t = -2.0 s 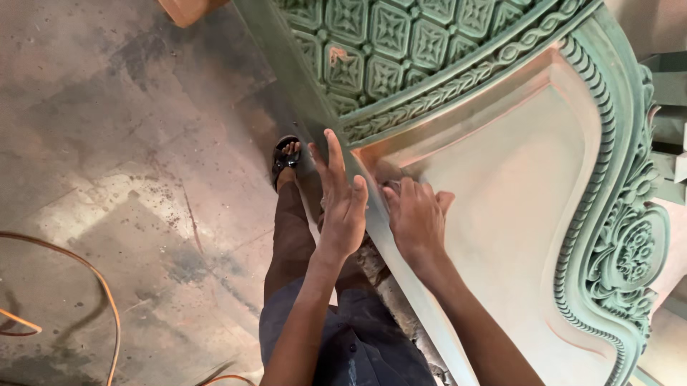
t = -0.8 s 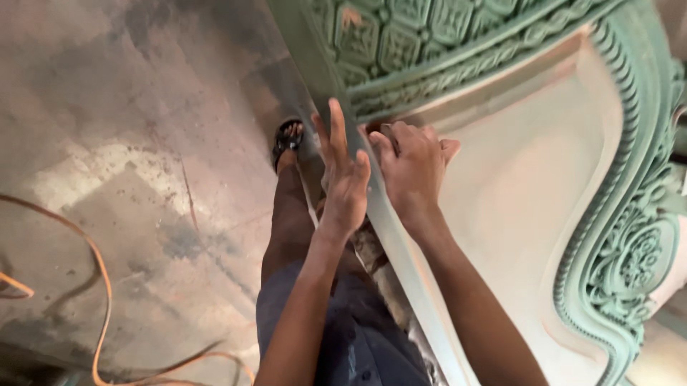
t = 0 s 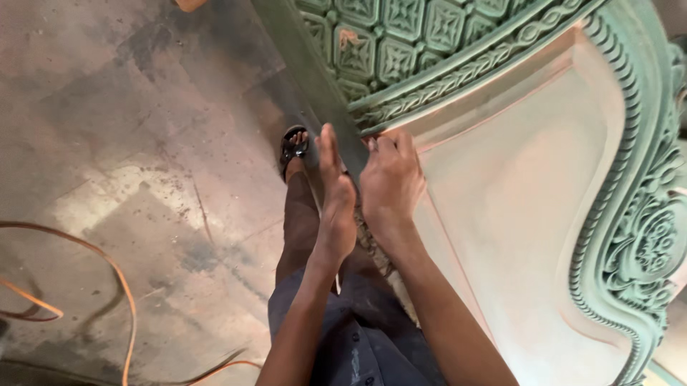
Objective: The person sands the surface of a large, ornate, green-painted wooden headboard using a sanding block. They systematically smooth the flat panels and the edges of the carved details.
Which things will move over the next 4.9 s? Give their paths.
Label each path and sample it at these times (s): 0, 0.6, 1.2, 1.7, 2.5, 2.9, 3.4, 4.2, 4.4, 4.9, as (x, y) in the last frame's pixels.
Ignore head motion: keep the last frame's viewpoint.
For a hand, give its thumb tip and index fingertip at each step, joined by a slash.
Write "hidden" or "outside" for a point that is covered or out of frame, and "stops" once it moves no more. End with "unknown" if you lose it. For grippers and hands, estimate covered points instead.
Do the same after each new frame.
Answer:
small grey piece of sandpaper: (374, 140) hidden hidden (451, 130) (494, 88) (493, 97) (441, 103) (549, 49) (537, 70) (602, 16)
left hand: (343, 177)/(327, 132) (262, 196)/(245, 146) (403, 103)/(392, 49) (441, 95)/(438, 68) (456, 107)/(452, 77) (461, 115)/(459, 79) (446, 125)/(443, 108) (508, 74)/(554, 52) (516, 103)/(548, 63) (584, 60)/(610, 4)
right hand: (372, 142)/(376, 147) (392, 133)/(390, 128) (487, 158)/(499, 144) (449, 125)/(448, 124) (491, 90)/(503, 97) (489, 100)/(495, 115) (459, 103)/(445, 110) (518, 173)/(510, 165) (532, 173)/(524, 167) (588, 114)/(601, 124)

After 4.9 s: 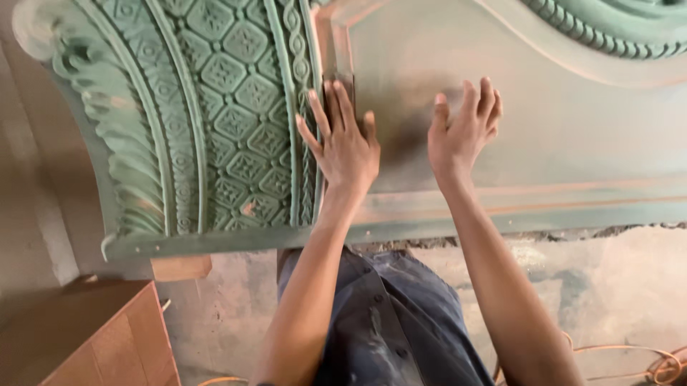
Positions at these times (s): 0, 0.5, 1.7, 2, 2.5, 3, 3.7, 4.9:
small grey piece of sandpaper: (340, 91) (326, 27) (344, 77) (340, 41) (338, 51) (334, 34) (315, 97) hidden
left hand: (370, 113)/(335, 80) (352, 57)/(320, 27) (378, 110)/(350, 73) (381, 82)/(346, 46) (362, 83)/(339, 46) (363, 68)/(331, 38) (311, 114)/(292, 82) (336, 0)/outside
right hand: (440, 99)/(463, 84) (433, 95)/(461, 77) (427, 56)/(462, 29) (426, 58)/(461, 32) (423, 57)/(457, 30) (418, 54)/(455, 25) (417, 47)/(455, 17) (403, 37)/(441, 8)

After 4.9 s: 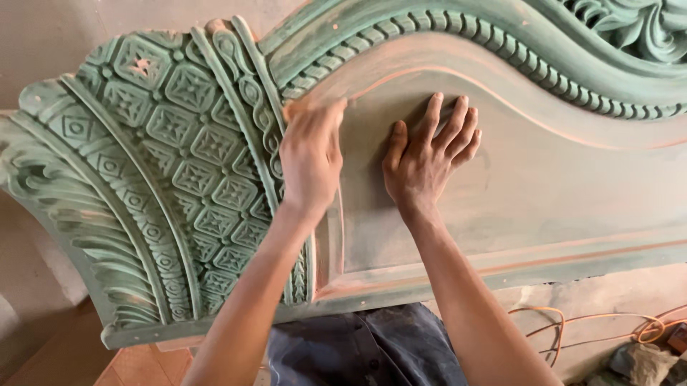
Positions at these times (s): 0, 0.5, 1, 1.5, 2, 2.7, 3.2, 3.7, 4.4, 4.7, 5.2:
small grey piece of sandpaper: hidden (360, 71) (365, 68) (426, 43) (356, 68) (282, 110) (340, 89) (377, 99) (538, 130) (609, 143) (657, 150)
left hand: (333, 119)/(341, 104) (362, 88)/(341, 74) (376, 76)/(361, 68) (421, 46)/(421, 33) (355, 78)/(347, 72) (282, 102)/(273, 116) (306, 130)/(305, 101) (323, 145)/(321, 114) (430, 129)/(420, 87) (429, 129)/(421, 92) (420, 138)/(409, 101)
right hand: (402, 125)/(440, 96) (403, 122)/(440, 95) (415, 113)/(451, 86) (407, 116)/(445, 91) (409, 110)/(448, 83) (409, 110)/(447, 82) (357, 141)/(349, 102) (391, 135)/(379, 97) (479, 115)/(518, 84) (558, 150)/(595, 124) (602, 155)/(647, 136)

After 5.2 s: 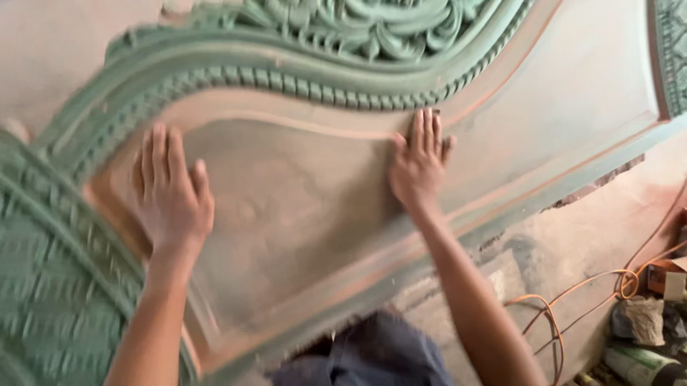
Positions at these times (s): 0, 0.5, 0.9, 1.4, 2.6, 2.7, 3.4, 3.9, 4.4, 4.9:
small grey piece of sandpaper: (428, 118) (430, 145) (431, 165) (521, 90) (409, 167) (414, 175) (456, 140) (480, 115) (537, 42) (541, 26)
left hand: (200, 169)/(173, 136) (403, 192)/(384, 157) (421, 180)/(400, 155) (419, 177)/(403, 155) (413, 182)/(390, 164) (416, 186)/(393, 168) (460, 146)/(446, 138) (486, 120)/(477, 117) (532, 49)/(533, 39) (542, 28)/(536, 29)
right hand: (393, 136)/(417, 109) (483, 168)/(475, 131) (448, 195)/(430, 173) (533, 93)/(533, 82) (421, 170)/(425, 163) (412, 175)/(417, 168) (554, 82)/(572, 62) (546, 79)/(562, 60) stops

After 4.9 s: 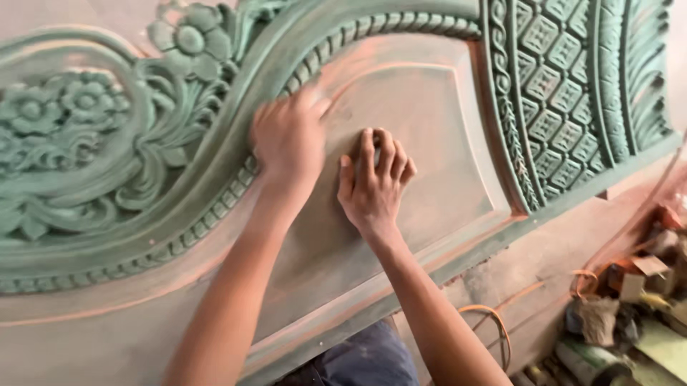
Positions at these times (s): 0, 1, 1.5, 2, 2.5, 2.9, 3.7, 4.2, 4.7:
small grey piece of sandpaper: (321, 99) (423, 36) (452, 46) (258, 151) (410, 92) (395, 87) hidden hidden hidden
left hand: (321, 102)/(316, 101) (422, 53)/(413, 34) (450, 62)/(446, 39) (268, 141)/(249, 166) (341, 165)/(313, 138) (325, 159)/(298, 140) (322, 160)/(294, 138) (319, 159)/(294, 136) (313, 165)/(289, 133)
right hand: (345, 162)/(366, 134) (343, 157)/(365, 129) (346, 152)/(366, 122) (345, 164)/(363, 136) (414, 98)/(411, 81) (400, 127)/(389, 89) (365, 98)/(374, 58) (360, 116)/(361, 62) (355, 139)/(316, 120)

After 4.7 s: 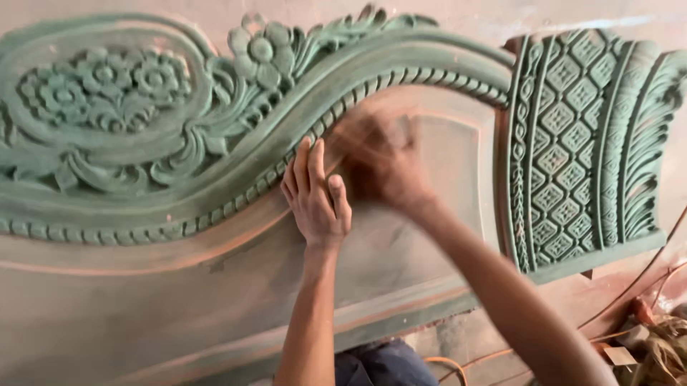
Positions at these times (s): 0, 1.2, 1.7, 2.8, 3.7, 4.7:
small grey piece of sandpaper: hidden (493, 131) (495, 135) (499, 219) (513, 172) (486, 118)
left hand: (333, 176)/(318, 143) (357, 174)/(340, 144) (478, 140)/(464, 108) (476, 136)/(460, 104) (474, 137)/(459, 105) (464, 125)/(445, 92)
right hand: (374, 160)/(342, 136) (480, 153)/(500, 127) (484, 162)/(499, 132) (475, 244)/(497, 218) (504, 170)/(515, 181) (487, 122)/(490, 121)

